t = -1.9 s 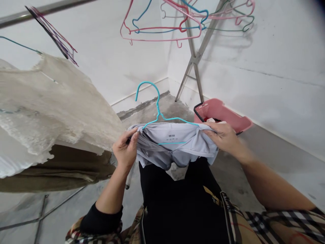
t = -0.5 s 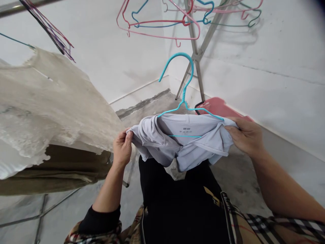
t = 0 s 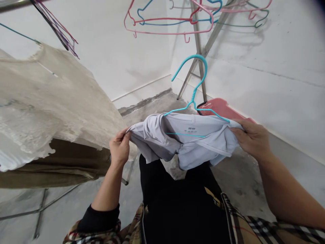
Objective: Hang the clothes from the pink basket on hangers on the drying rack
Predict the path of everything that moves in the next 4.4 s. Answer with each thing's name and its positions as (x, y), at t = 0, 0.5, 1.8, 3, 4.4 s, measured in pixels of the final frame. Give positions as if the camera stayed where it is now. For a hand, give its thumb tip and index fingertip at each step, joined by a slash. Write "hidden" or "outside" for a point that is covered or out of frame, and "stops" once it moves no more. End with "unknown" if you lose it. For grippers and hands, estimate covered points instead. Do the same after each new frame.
light grey shirt: (185, 141) (186, 142) (125, 90) (121, 77) (121, 77)
turquoise hanger: (193, 107) (168, 111) outside hidden (87, 11)
white knit top: hidden hidden (201, 128) (222, 127) (214, 129)
left hand: (130, 132)/(130, 128) (139, 131)/(142, 123) (139, 144)/(140, 138) (180, 139)/(180, 139) (193, 127)/(199, 125)
right hand: (230, 128)/(223, 123) (219, 129)/(212, 126) (79, 34)/(67, 23) (218, 130)/(221, 129) (227, 102)/(223, 103)

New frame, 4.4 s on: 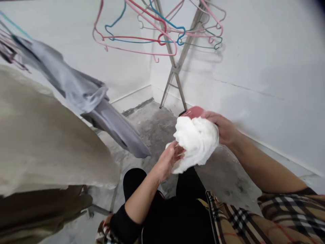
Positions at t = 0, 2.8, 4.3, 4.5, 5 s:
white knit top: (196, 142) (202, 149) (170, 161) (172, 164) (167, 174)
left hand: (174, 147)/(181, 141) (187, 169)/(191, 160) (147, 149)/(146, 144) (145, 150)/(144, 146) (160, 157)/(161, 152)
right hand: (203, 119)/(200, 120) (205, 127)/(193, 130) (201, 158)/(196, 157) (198, 157)/(195, 156) (185, 166)/(182, 159)

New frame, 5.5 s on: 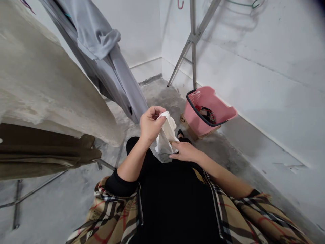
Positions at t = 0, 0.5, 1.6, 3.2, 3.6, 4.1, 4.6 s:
white knit top: (166, 136) (169, 136) (177, 144) (159, 139) (146, 144) (141, 147) (142, 143)
pink hanger: (180, 5) (180, 5) (180, 5) (180, 5) outside outside outside
left hand: (164, 116)/(165, 112) (149, 112)/(148, 108) (172, 130)/(178, 127) (156, 122)/(151, 125) (151, 123)/(147, 128) (144, 124)/(142, 130) (141, 120)/(142, 125)
right hand: (170, 156)/(169, 146) (186, 139)/(190, 146) (175, 130)/(176, 133) (198, 89)/(197, 92) outside outside (182, 33)/(178, 42)

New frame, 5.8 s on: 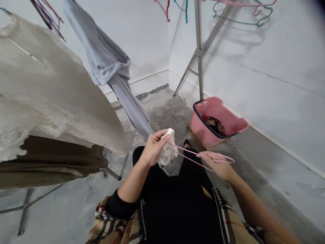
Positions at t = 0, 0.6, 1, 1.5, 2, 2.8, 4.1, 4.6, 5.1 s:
white knit top: (168, 150) (178, 155) (173, 149) (170, 148) (177, 146) (174, 149) (187, 146) (189, 145) (197, 147)
pink hanger: (196, 156) (193, 146) (186, 137) (182, 133) (177, 136) (176, 137) (172, 127) (181, 130) (177, 124)
left hand: (173, 137)/(174, 133) (177, 144)/(180, 140) (170, 137)/(171, 133) (157, 136)/(158, 132) (149, 140)/(150, 137) (149, 143)/(150, 140) (131, 133)/(129, 127) (145, 136)/(149, 132) (144, 132)/(145, 127)
right hand: (202, 154)/(196, 158) (197, 143)/(194, 145) (186, 149)/(186, 149) (197, 142)/(193, 143) (221, 133)/(216, 135) (233, 135)/(223, 131) (244, 141)/(238, 142) (247, 137)/(239, 134) (256, 140)/(251, 142)

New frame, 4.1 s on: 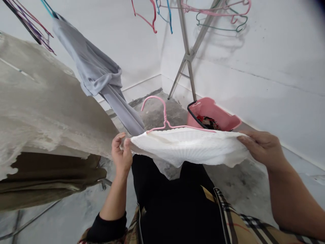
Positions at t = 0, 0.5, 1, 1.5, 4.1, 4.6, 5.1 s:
white knit top: (185, 148) (187, 146) (193, 147) (194, 102) (132, 52) stops
pink hanger: (168, 130) (177, 132) (172, 127) (138, 12) hidden outside outside
red and black patterned garment: hidden hidden hidden hidden hidden (213, 109) (192, 146)
left hand: (128, 139)/(126, 134) (142, 142)/(146, 137) (141, 137)/(142, 132) (145, 153)/(145, 149) (176, 141)/(174, 137) (193, 137)/(193, 130) (172, 131)/(173, 129)
right hand: (236, 137)/(231, 139) (238, 133)/(231, 131) (247, 135)/(243, 138) (251, 52)/(241, 61) unknown

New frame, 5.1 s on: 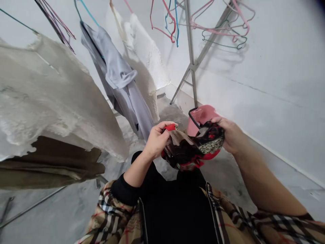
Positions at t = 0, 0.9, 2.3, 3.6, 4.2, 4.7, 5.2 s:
red and black patterned garment: (192, 144) (188, 155) (184, 147) (177, 139) (178, 143) (188, 144) (191, 144)
left hand: (175, 127)/(176, 126) (185, 135)/(186, 135) (174, 131)/(174, 132) (151, 122)/(153, 120) (156, 129)/(158, 127) (171, 152)/(174, 148) (171, 153)/(170, 153)

